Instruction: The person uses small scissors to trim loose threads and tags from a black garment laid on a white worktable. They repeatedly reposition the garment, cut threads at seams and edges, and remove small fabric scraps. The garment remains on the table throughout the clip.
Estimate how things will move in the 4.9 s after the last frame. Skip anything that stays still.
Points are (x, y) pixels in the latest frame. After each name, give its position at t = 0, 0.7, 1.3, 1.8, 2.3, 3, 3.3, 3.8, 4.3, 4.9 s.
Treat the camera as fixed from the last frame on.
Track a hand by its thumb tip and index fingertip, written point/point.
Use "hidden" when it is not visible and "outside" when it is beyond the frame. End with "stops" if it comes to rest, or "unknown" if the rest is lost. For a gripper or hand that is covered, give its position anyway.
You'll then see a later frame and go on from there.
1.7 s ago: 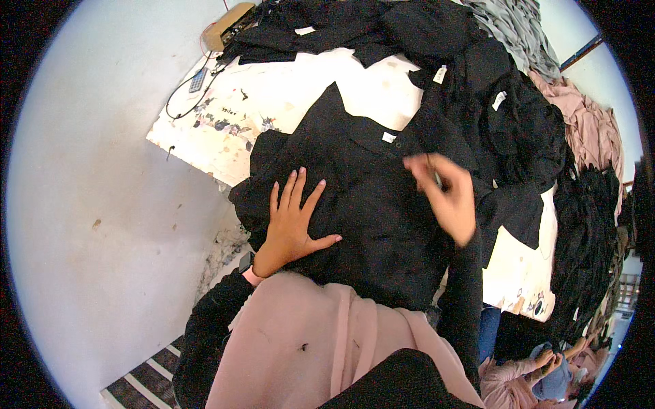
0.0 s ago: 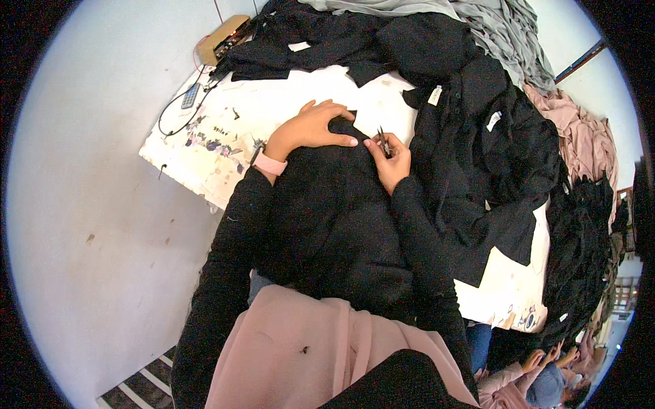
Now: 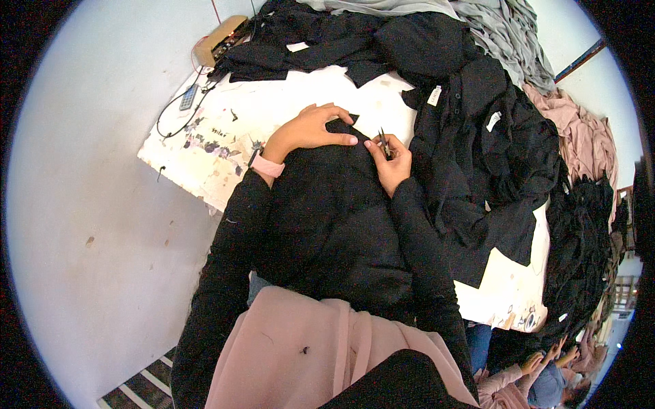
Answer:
small thread scissors: (386, 145) (384, 158) (382, 163) (380, 162) (452, 213) (439, 294) (434, 316) (426, 341) (509, 319) hidden
black collared shirt: (338, 210) (337, 215) (338, 216) (337, 219) (339, 223) (385, 305) hidden hidden hidden hidden
black collared shirt: (463, 158) (463, 158) (463, 158) (463, 158) (463, 158) (463, 158) (463, 158) (430, 163) (364, 113) (449, 106)
left hand: (351, 137)/(346, 121) (356, 152)/(359, 131) (354, 149)/(369, 125) (356, 153)/(373, 129) (270, 142)/(248, 116) (376, 313)/(382, 306) (425, 177)/(415, 137) (319, 145)/(336, 110) (293, 160)/(238, 129) (191, 15)/outside
right hand: (364, 144)/(369, 145) (368, 153)/(373, 147) (366, 146)/(374, 153) (365, 144)/(374, 152) (424, 209)/(433, 202) (390, 338)/(396, 310) (455, 316)/(462, 305) (411, 349)/(410, 347) (434, 118)/(453, 103) unknown

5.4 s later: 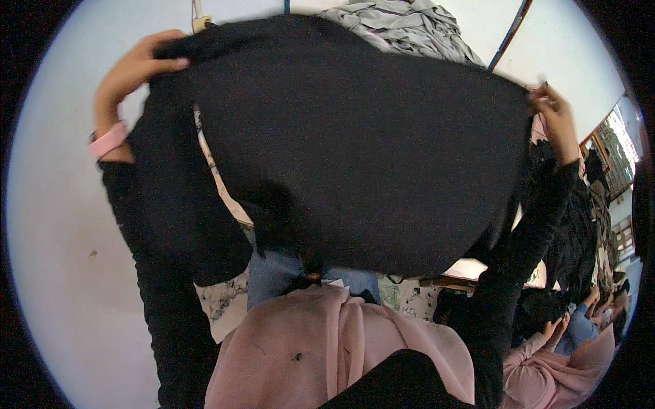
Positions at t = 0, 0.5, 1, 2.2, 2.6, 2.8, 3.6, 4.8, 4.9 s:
small thread scissors: (545, 98) (472, 150) (371, 202) (349, 164) (357, 133) (357, 132) (366, 164) (331, 185) (328, 187)
black collared shirt: (353, 153) (341, 171) (324, 177) (349, 161) (359, 166) (357, 163) (351, 159) stops
left hand: (185, 60)/(186, 39) (255, 135)/(258, 115) (173, 193)/(166, 179) (300, 192)/(288, 163) (313, 207)/(327, 179) (312, 203)/(326, 163) (288, 186)/(285, 181) (304, 192)/(304, 166) (303, 194)/(304, 166)
right hand: (533, 96)/(530, 92) (457, 142)/(457, 137) (370, 202)/(365, 183) (327, 166)/(327, 170) (339, 133)/(342, 131) (343, 131)/(352, 119) (340, 158)/(343, 156) (314, 181)/(333, 179) (312, 185)/(331, 185)

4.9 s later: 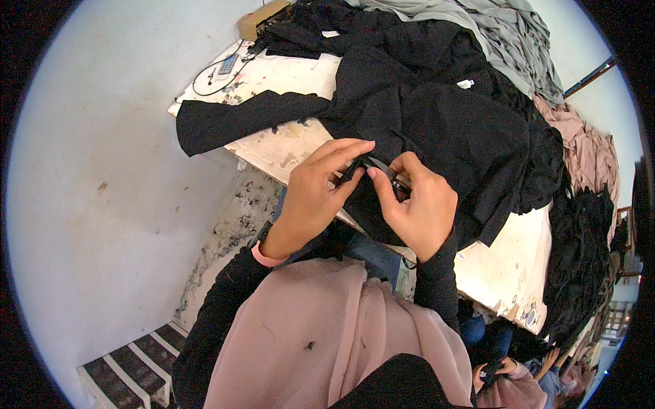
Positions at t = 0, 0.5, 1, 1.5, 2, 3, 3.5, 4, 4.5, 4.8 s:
small thread scissors: (393, 177) (384, 177) (398, 189) (360, 209) (383, 210) (499, 276) (416, 277) (432, 251) (444, 205) (437, 211)
black collared shirt: (425, 148) (422, 147) (418, 154) (416, 163) (412, 164) (380, 167) (386, 173) (407, 168) (407, 157) (406, 158)
left hand: (360, 174)/(371, 143) (359, 174)/(370, 142) (332, 180)/(331, 134) (327, 205)/(333, 142) (318, 195)/(325, 138) (207, 129)/(184, 106) (390, 229)/(411, 226) (401, 177)/(415, 164) (413, 205)/(412, 193) (407, 199)/(426, 180)
right hand: (374, 170)/(396, 175) (371, 170)/(387, 181) (381, 178)/(397, 170) (361, 208)/(351, 184) (362, 214)/(378, 198) (493, 250)/(491, 254) (396, 271)/(416, 269) (415, 229)/(442, 218) (426, 185)/(433, 181) (428, 200)/(442, 203)

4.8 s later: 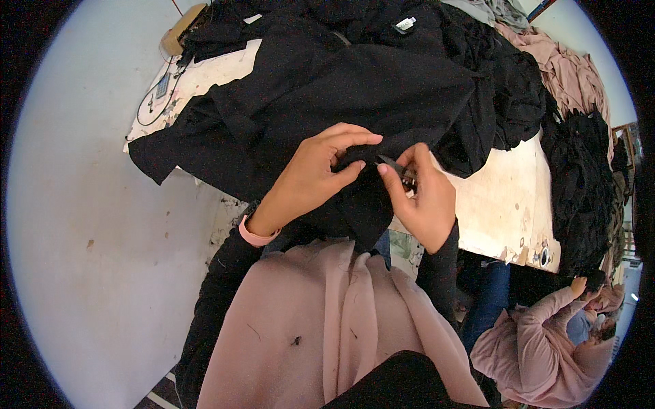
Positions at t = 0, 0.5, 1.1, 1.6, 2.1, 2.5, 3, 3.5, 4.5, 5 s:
small thread scissors: (400, 172) (397, 181) (378, 169) (383, 173) (350, 158) (358, 137) (358, 168) (383, 198) (456, 190) (518, 224)
black collared shirt: (348, 123) (348, 123) (343, 131) (336, 124) (330, 123) (330, 119) (331, 123) (334, 120) (357, 131) (369, 155)
left hand: (362, 167)/(378, 141) (365, 173)/(386, 144) (290, 156)/(270, 141) (315, 170)/(292, 155) (321, 177)/(290, 152) (329, 183)/(330, 154) (330, 185)/(339, 143) (295, 170)/(250, 113) (382, 155)/(393, 143) (292, 182)/(302, 169)
right hand: (386, 162)/(405, 161) (375, 163)/(394, 168) (363, 170)/(378, 164) (357, 171)/(372, 156) (320, 160)/(323, 164) (328, 137)/(338, 135) (337, 167)/(358, 161) (351, 197)/(367, 195) (434, 184)/(440, 184) (506, 209)/(511, 205)

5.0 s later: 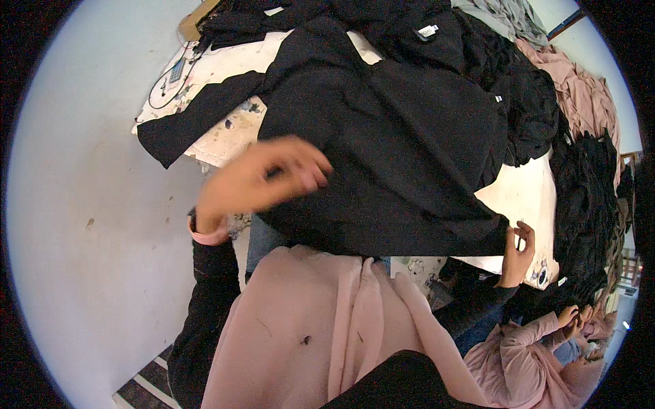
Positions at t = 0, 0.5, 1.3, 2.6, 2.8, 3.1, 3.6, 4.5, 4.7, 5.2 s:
small thread scissors: (520, 241) (522, 204) hidden (419, 164) (409, 167) (390, 152) (475, 217) (395, 146) (409, 155) (393, 157)
black collared shirt: (379, 158) (359, 153) (427, 142) (386, 154) stops
left hand: (301, 179)/(312, 167) (236, 100)/(241, 81) (262, 169)/(263, 123) (279, 138)/(294, 107) (320, 142)/(323, 113) (350, 163)/(328, 100) (348, 166)/(323, 101) (364, 162)/(358, 123) (365, 163)/(359, 147) (356, 158)/(372, 128)
right hand: (510, 225)/(515, 221) (513, 185)/(511, 191) (558, 237)/(564, 233) (399, 158)/(403, 148) (383, 164)/(394, 147) (370, 147)/(374, 130) (452, 203)/(454, 205) (370, 150)/(372, 137) (406, 153)/(395, 135) (375, 154)/(393, 146)

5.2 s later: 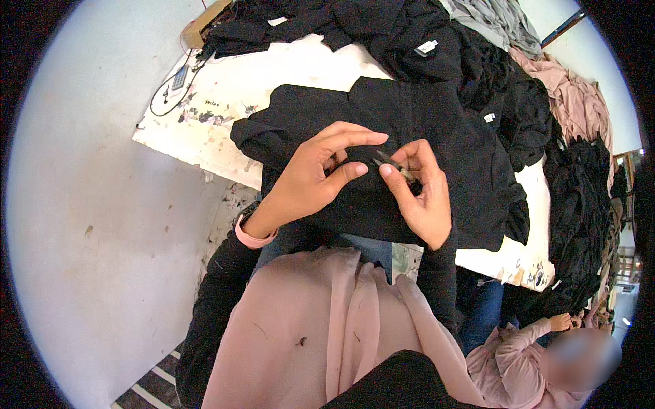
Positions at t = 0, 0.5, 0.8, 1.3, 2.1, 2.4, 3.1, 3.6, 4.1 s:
small thread scissors: (398, 169) (397, 171) (402, 167) (390, 161) (407, 156) (414, 154) (365, 181) (525, 214) (467, 161)
left hand: (365, 170)/(380, 142) (367, 178)/(384, 143) (367, 180)/(383, 134) (244, 168)/(230, 138) (346, 195)/(360, 162) (345, 199)/(356, 156) (348, 197)/(361, 186) (188, 135)/(172, 131) (292, 144)/(275, 106)
right hand: (381, 167)/(398, 159) (380, 165)/(394, 164) (380, 169)/(387, 160) (352, 172)/(369, 162) (359, 148)/(369, 145) (397, 149)/(415, 135) (356, 185)/(364, 169) (513, 201)/(527, 198) (473, 176)/(475, 138)

